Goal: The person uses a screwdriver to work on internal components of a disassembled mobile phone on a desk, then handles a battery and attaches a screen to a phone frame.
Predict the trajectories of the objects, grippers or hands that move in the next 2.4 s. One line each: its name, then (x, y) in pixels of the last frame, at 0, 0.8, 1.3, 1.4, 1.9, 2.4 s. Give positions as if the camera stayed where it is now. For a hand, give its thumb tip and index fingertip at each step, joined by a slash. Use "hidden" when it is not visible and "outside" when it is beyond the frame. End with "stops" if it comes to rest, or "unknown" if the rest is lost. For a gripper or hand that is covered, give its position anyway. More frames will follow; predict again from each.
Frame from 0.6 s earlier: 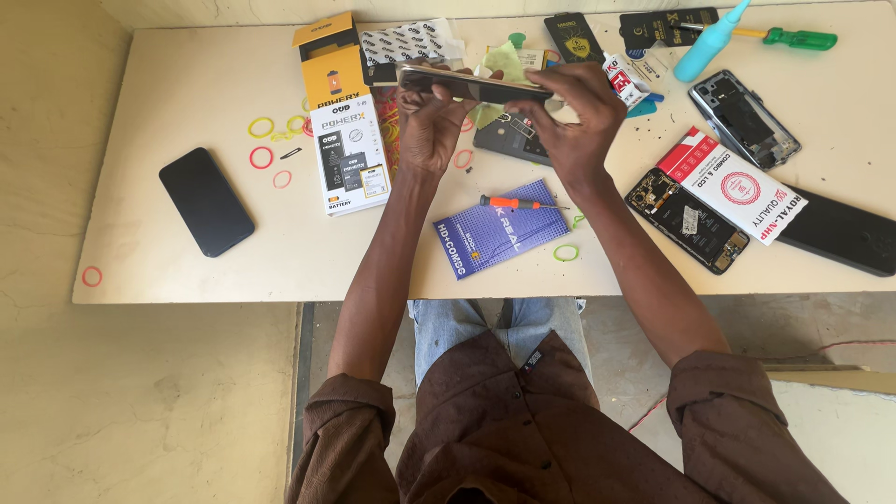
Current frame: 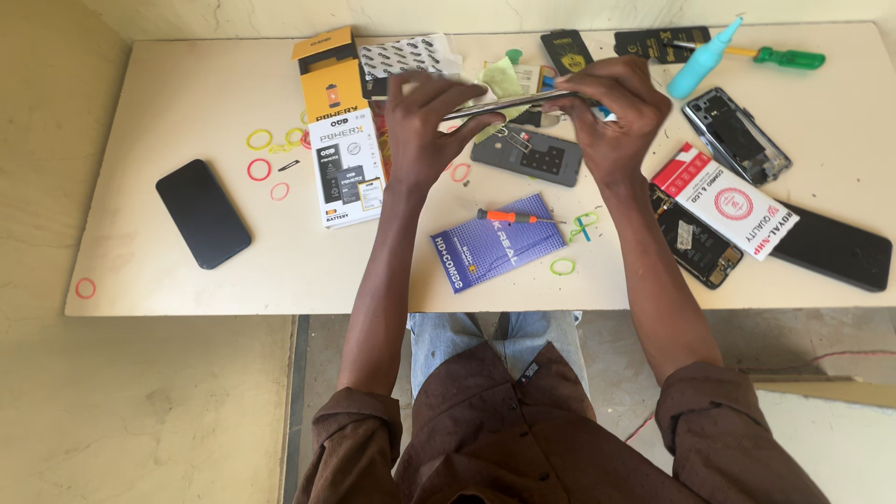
silver-edged smartphone with black screen: (493, 105) (513, 98) (489, 105) (492, 106) (482, 105) (473, 94)
left hand: (500, 121)/(481, 89) (510, 113)/(497, 93) (518, 117)/(504, 107) (521, 121)/(503, 113) (505, 114)/(495, 94) (463, 96)/(459, 73)
right hand: (549, 96)/(562, 81) (531, 96)/(547, 76) (525, 112)/(535, 99) (539, 111)/(539, 104) (523, 110)/(531, 101) (521, 107)/(539, 87)

